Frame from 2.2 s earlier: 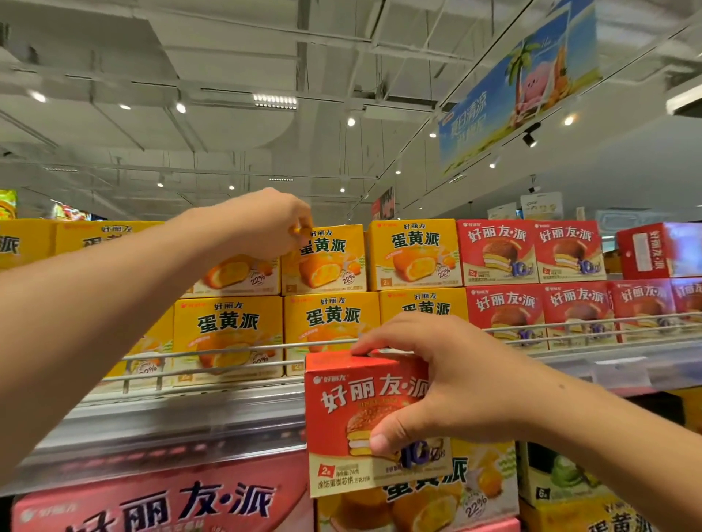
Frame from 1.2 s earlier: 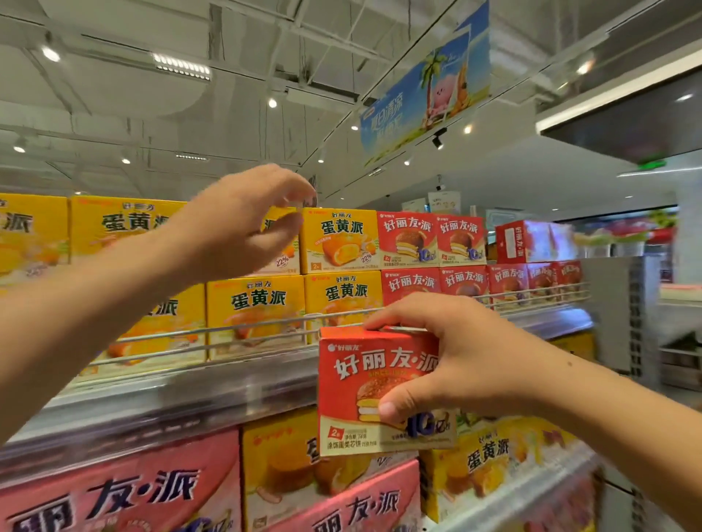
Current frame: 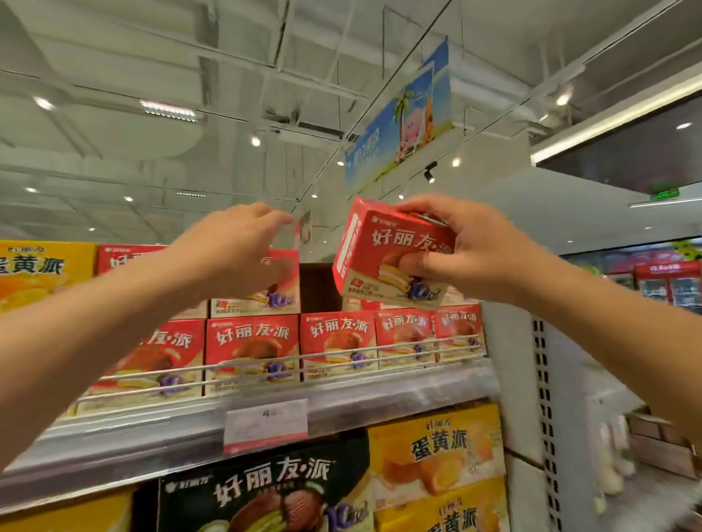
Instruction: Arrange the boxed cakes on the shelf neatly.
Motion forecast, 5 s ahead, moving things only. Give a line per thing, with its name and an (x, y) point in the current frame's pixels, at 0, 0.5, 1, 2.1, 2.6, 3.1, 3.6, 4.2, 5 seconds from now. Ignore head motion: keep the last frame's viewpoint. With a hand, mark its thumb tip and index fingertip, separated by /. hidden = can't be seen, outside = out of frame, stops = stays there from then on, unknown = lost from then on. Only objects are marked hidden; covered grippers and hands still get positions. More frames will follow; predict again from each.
small red choco pie box: (397, 255) (337, 242) (337, 281) stops
green matcha pie box: (263, 488) (263, 488) (263, 488) (263, 488) (263, 488) (263, 488) (263, 488) (283, 486) outside
left hand: (297, 260)/(296, 210) (292, 280)/(270, 249) (338, 273)/(315, 224) (333, 283)/(323, 239) (333, 285)/(322, 240) (335, 337)/(324, 295) (284, 421)/(275, 372) outside/(206, 456) outside
right hand: (398, 265)/(388, 211) (334, 239)/(322, 209) (342, 277)/(332, 228) (439, 294)/(416, 262) (417, 279)/(410, 264) (376, 341)/(358, 313) (353, 402)/(338, 378) (349, 524)/(380, 454) outside/(364, 527)

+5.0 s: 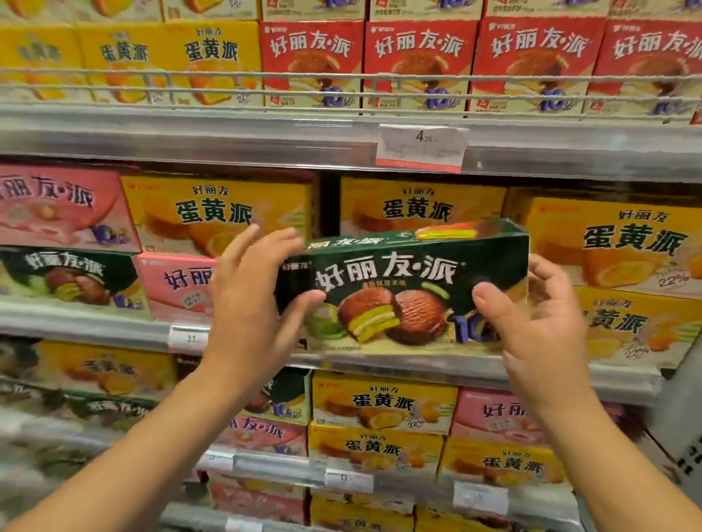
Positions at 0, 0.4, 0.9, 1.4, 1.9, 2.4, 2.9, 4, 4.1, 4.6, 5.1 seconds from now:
green matcha pie box: (404, 291) (162, 419) outside outside outside outside outside (23, 212) (48, 213) (114, 215) (144, 214)
pink strawberry pie box: (64, 206) (64, 206) (64, 206) (64, 206) (64, 206) (51, 198) (25, 204) outside outside outside outside
left hand: (328, 290)/(297, 237) (70, 418)/(86, 387) outside outside outside outside outside outside outside (17, 235)/outside (41, 228)/(6, 159)
right hand: (478, 292)/(509, 252) (248, 396)/(291, 367) (29, 419)/(122, 392) (21, 318)/(112, 313) (16, 219)/(22, 168) (34, 221)/(13, 182) outside outside outside outside outside

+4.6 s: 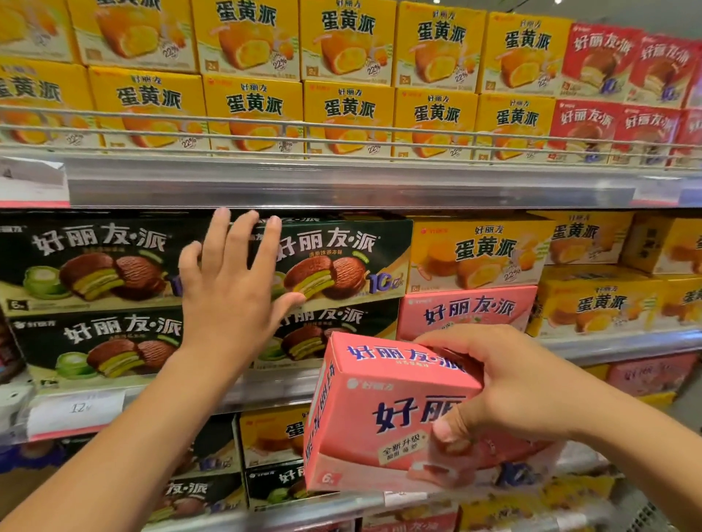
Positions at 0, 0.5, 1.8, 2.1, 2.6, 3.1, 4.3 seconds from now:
green matcha pie box: (318, 263) (319, 259) (286, 253) stops
pink strawberry pie box: (433, 417) (430, 412) (463, 391) (478, 365) (503, 355) (559, 331) (591, 337)
yellow custard pie box: (478, 255) (478, 255) (478, 255) (463, 252) (500, 248) (589, 248) (614, 249)
left hand: (297, 297)/(264, 223) (284, 286)/(260, 216) (418, 410)/(388, 369) (450, 389)/(407, 356) (468, 373)/(430, 339) (532, 346)/(500, 322) (591, 355)/(528, 329)
right hand: (433, 441)/(395, 350) (426, 431)/(395, 354) (513, 267)/(518, 216) (501, 251)/(524, 215) (540, 246)/(568, 214) (633, 247)/(656, 211) (609, 259)/(604, 212)

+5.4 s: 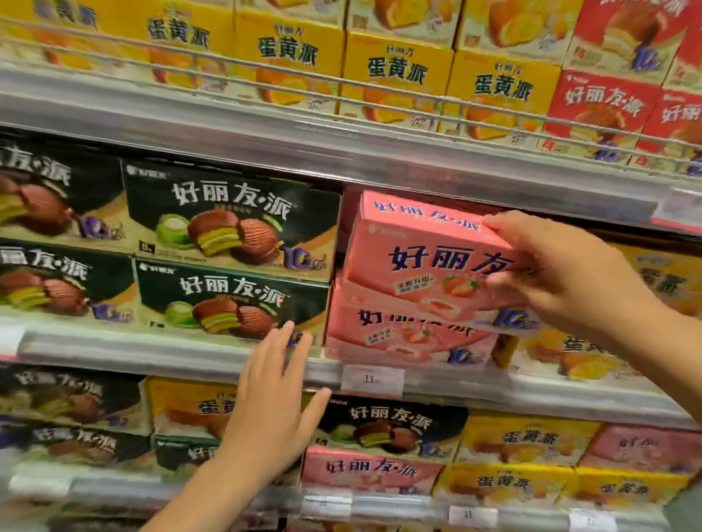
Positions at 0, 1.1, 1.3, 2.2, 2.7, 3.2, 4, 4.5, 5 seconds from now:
pink strawberry pie box: (444, 263) (425, 248) (435, 260) stops
yellow custard pie box: (197, 408) (197, 408) (197, 408) (197, 408) (197, 408) (260, 404) (274, 497) outside outside
left hand: (329, 386)/(304, 329) (304, 380)/(300, 350) (302, 385)/(300, 348) (281, 478)/(277, 423) (206, 443)/(192, 393) (194, 429)/(187, 398) (178, 518)/(201, 461) outside/(411, 507) outside
right hand: (483, 280)/(480, 224) (456, 247)/(454, 212) (463, 314)/(452, 267) (448, 444)/(441, 376) (362, 441)/(357, 374) (352, 442)/(352, 368) outside/(315, 462) outside outside

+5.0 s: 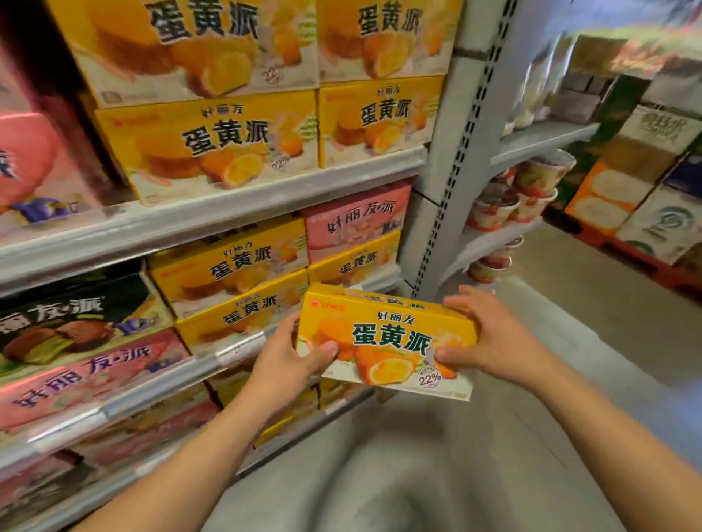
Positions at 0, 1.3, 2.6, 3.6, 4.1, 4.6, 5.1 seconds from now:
yellow custard pie box: (386, 342) (479, 260) (364, 221) (345, 229) stops
pink strawberry pie box: (358, 219) (379, 222) (309, 347) (291, 359) (132, 461) (139, 403) (80, 437)
green matcha pie box: (77, 324) (77, 324) (77, 324) (77, 324) (77, 324) (75, 327) outside
left hand: (341, 347)/(319, 314) (355, 255)/(346, 217) (287, 403)/(270, 359) (274, 414)/(247, 366) (84, 494)/(48, 451) outside outside
right hand: (432, 359)/(439, 300) (490, 258)/(476, 230) (384, 219)/(380, 192) (320, 353)/(270, 318) (176, 421)/(133, 386) (188, 374)/(157, 333) (153, 404)/(112, 355)

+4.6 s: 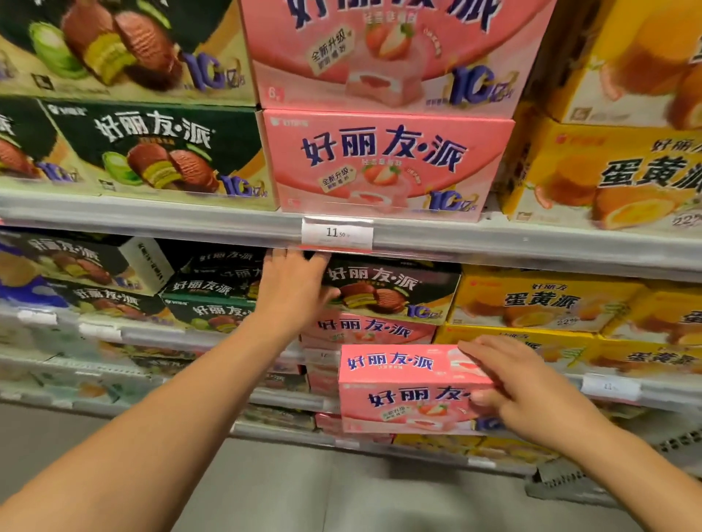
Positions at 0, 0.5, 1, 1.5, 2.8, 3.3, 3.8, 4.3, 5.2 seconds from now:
pink strawberry pie box: (419, 389) (386, 400) (338, 318) (351, 286) (367, 283) stops
green matcha pie box: (378, 289) (339, 299) (246, 387) (259, 372) (236, 349) (215, 294) (243, 281) (247, 280) (260, 269)
left hand: (338, 288)/(321, 254) (287, 317)/(286, 267) (186, 399)/(197, 348) (203, 384)/(208, 335) (192, 370)/(191, 320) (107, 315)/(76, 259) (131, 310)/(118, 260) (126, 278)/(117, 246) (196, 383)/(199, 342)
right hand: (467, 390)/(452, 335) (457, 412)/(440, 346) (402, 340)/(396, 288) (397, 286)/(413, 282) (244, 369)/(242, 315) (212, 304)/(207, 264) (234, 289)/(235, 255) (236, 267)/(245, 267) (294, 397)/(287, 355)

